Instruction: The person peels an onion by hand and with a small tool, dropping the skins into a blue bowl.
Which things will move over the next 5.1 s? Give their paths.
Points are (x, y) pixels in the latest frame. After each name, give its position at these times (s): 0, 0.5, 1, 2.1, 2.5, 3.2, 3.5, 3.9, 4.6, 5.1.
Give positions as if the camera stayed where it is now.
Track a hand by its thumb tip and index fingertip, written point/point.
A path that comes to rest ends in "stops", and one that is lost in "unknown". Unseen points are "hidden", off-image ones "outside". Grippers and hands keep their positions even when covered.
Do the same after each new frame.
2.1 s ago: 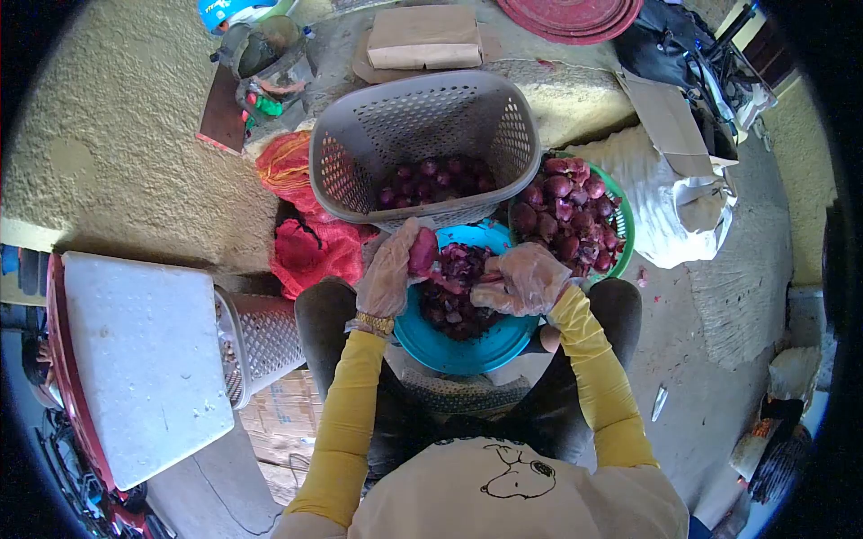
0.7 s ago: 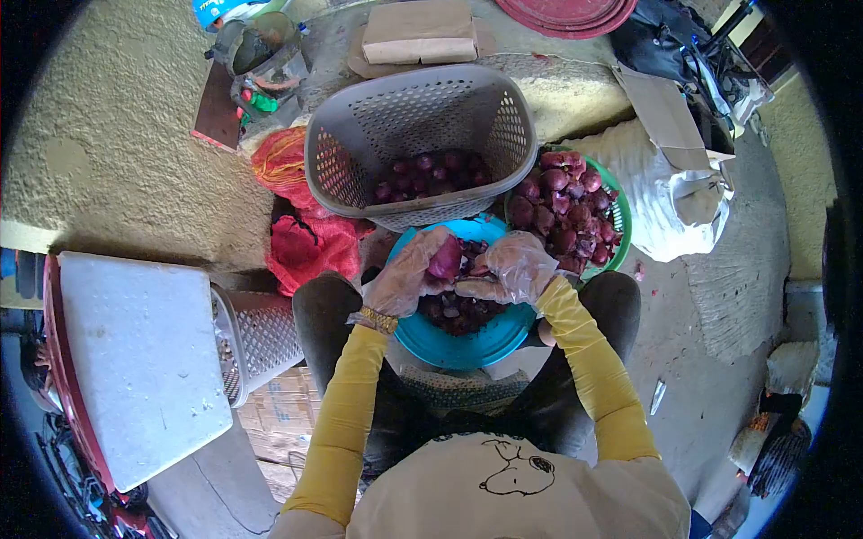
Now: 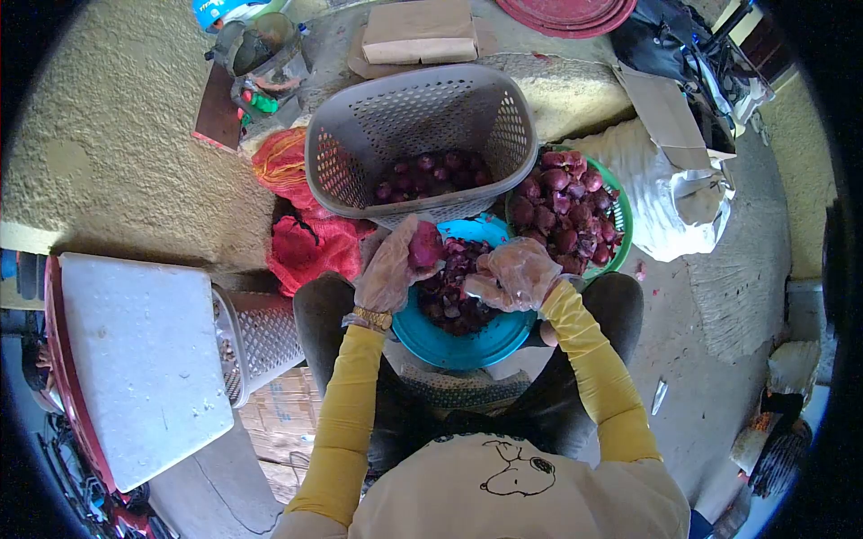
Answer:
large red onion: (426, 245) (430, 250) (445, 256) stops
small knife: (481, 274) (478, 267) (474, 260) (474, 258) (477, 256) (476, 253) (478, 265) (477, 257) stops
left hand: (436, 256)/(425, 223) (444, 267)/(424, 219) (433, 239)/(442, 231) (447, 244)/(448, 234) (450, 273)/(446, 223) (457, 280)/(440, 222) (445, 242)/(448, 228) (441, 228)/(448, 235) stops
right hand: (467, 294)/(495, 276) (466, 307)/(493, 276) (461, 292)/(491, 258) (461, 280)/(493, 257) (460, 277)/(494, 252) (465, 274)/(493, 254) (465, 285)/(496, 263) (460, 283)/(495, 253) (468, 293)/(490, 251) (462, 278)/(484, 255)

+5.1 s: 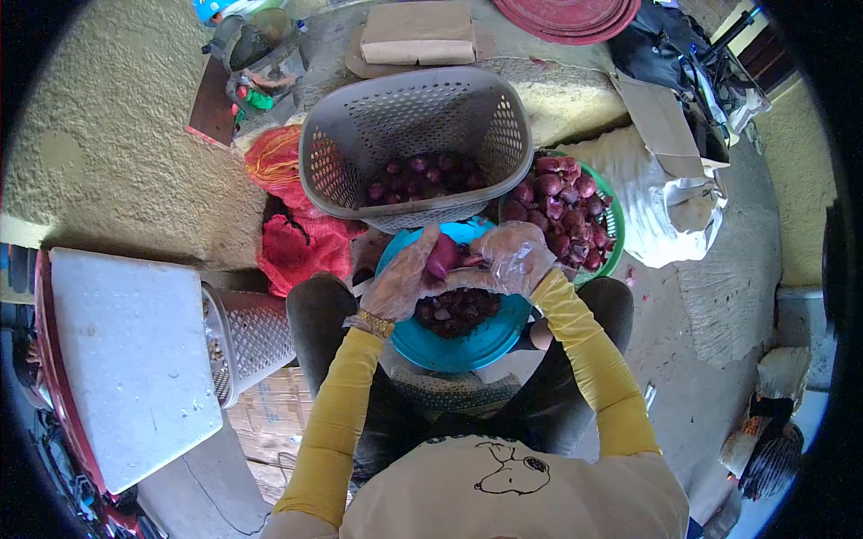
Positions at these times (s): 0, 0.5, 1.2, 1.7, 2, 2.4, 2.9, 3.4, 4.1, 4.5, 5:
left hand: (432, 230)/(437, 236) (432, 231)/(440, 241) (435, 232)/(442, 241) (434, 236)/(444, 236) (432, 228)/(446, 240) (424, 223)/(440, 231) (430, 225)/(456, 248) (434, 228)/(459, 251) (434, 225)/(451, 244) stops

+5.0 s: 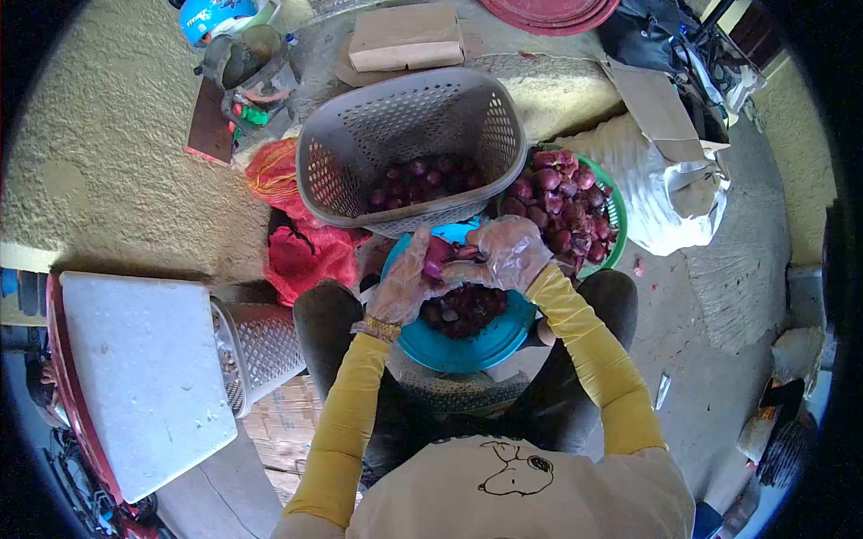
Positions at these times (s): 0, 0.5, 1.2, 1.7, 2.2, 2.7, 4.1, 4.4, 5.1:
large red onion: (437, 259) (434, 255) (429, 255) (427, 254) (424, 251) (407, 247) (397, 248) (396, 217) (427, 201)
small knife: (461, 252) (461, 251) (462, 250) (465, 251) (469, 257) hidden hidden hidden (459, 191)
left hand: (421, 228)/(440, 244) (415, 227)/(436, 240) (436, 264)/(425, 229) (436, 273)/(416, 224) (444, 272)/(421, 229) (432, 255)/(399, 217) (358, 228)/(397, 213) (361, 189)/(395, 175) (403, 171)/(434, 164)
right hand: (451, 279)/(478, 249) (451, 277)/(472, 250) (456, 269)/(477, 259) (459, 269)/(490, 253) (462, 292)/(484, 256) (459, 266)/(456, 272) (466, 288)/(480, 291) (482, 259)/(481, 250) (441, 226)/(477, 187)

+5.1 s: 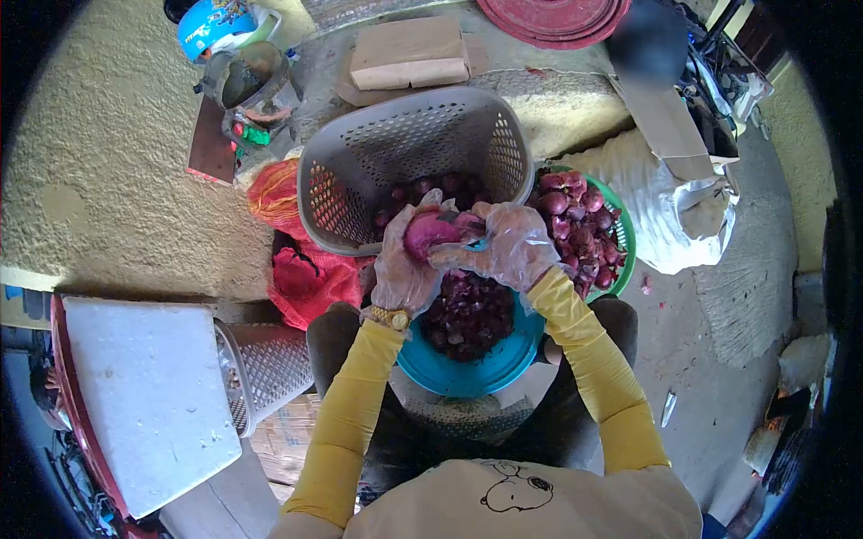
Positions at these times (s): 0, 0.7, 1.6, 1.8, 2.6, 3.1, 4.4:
large red onion: (429, 237) (426, 236) (423, 236) (422, 235) (415, 231) (388, 232) (430, 228)
small knife: (462, 226) (457, 246) (457, 240) (453, 257) (456, 254) hidden (480, 223)
left hand: (404, 207)/(437, 198) (400, 206)/(430, 193) (396, 206)/(434, 192) (394, 204)/(431, 193) (385, 203)/(419, 189) (358, 210)/(387, 193) (401, 204)/(442, 192)
right hand: (443, 265)/(482, 221) (443, 270)/(461, 239) (441, 264)/(470, 237) (437, 284)/(466, 246) (434, 278)/(460, 246) (460, 332)/(482, 326) (450, 254)/(484, 228)

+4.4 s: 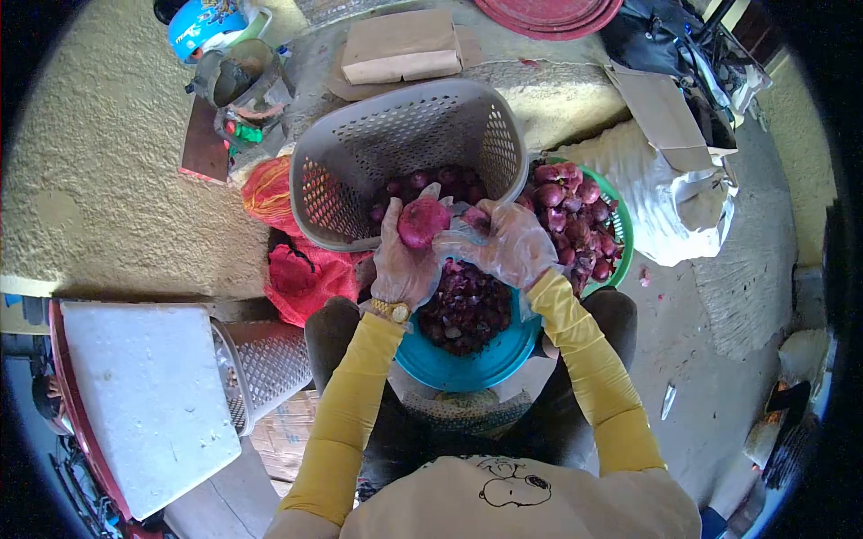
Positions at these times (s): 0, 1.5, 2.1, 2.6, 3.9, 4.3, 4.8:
large red onion: (422, 222) (430, 232) (410, 233) (402, 235) (406, 238) (432, 246) (426, 235)
small knife: (472, 217) hidden hidden hidden (467, 260) (470, 233) (473, 230)
left hand: (392, 199)/(433, 186) (399, 208)/(429, 197) (378, 206)/(412, 205) (371, 210)/(400, 208) (358, 204)/(414, 204) (395, 207)/(447, 217) (436, 239)/(419, 209)
right hand: (441, 249)/(476, 221) (440, 270)/(454, 282) (460, 280)/(482, 285) (457, 284)/(488, 294) (450, 300)/(469, 271) (445, 279)/(475, 229) (447, 258)/(471, 225)

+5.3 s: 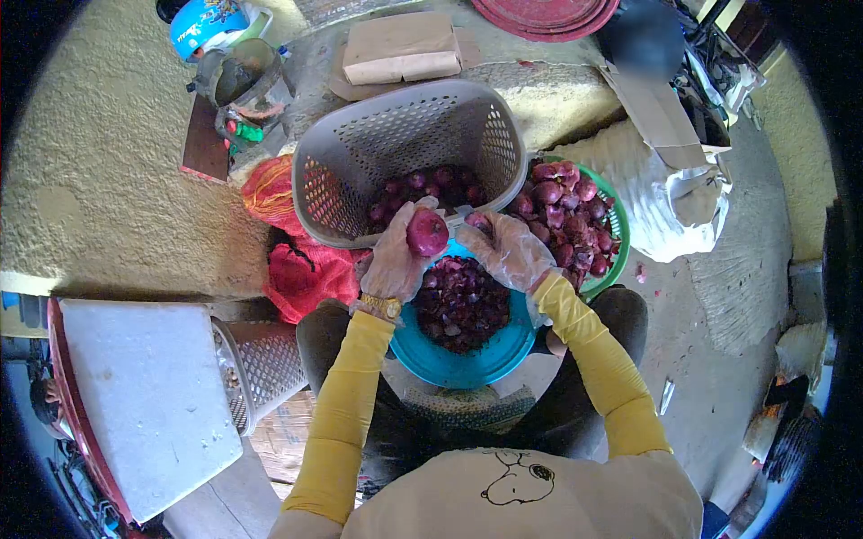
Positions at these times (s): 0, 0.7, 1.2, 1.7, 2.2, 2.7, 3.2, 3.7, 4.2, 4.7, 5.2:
large red onion: (427, 233) (425, 229) (428, 231) (440, 237) (432, 231) (440, 242) (441, 242) (441, 244) (441, 246) (439, 240) (435, 232)
left hand: (442, 242)/(421, 202) (441, 233)/(423, 199) (433, 224)/(415, 199) (455, 244)/(440, 198) (418, 237)/(415, 190) (452, 256)/(435, 203) (444, 251)/(431, 208) (444, 246)/(440, 213) (445, 245)/(445, 222) (443, 247)/(433, 208) (411, 205)/(440, 199)
right hand: (462, 240)/(471, 221) (475, 215)/(481, 211) (458, 256)/(489, 217) (457, 261)/(489, 220) (455, 265)/(484, 220) (458, 267)/(491, 228) (455, 270)/(486, 232) (457, 269)/(468, 224) (454, 273)/(459, 225) (455, 266)/(477, 230) (450, 256)/(475, 225)

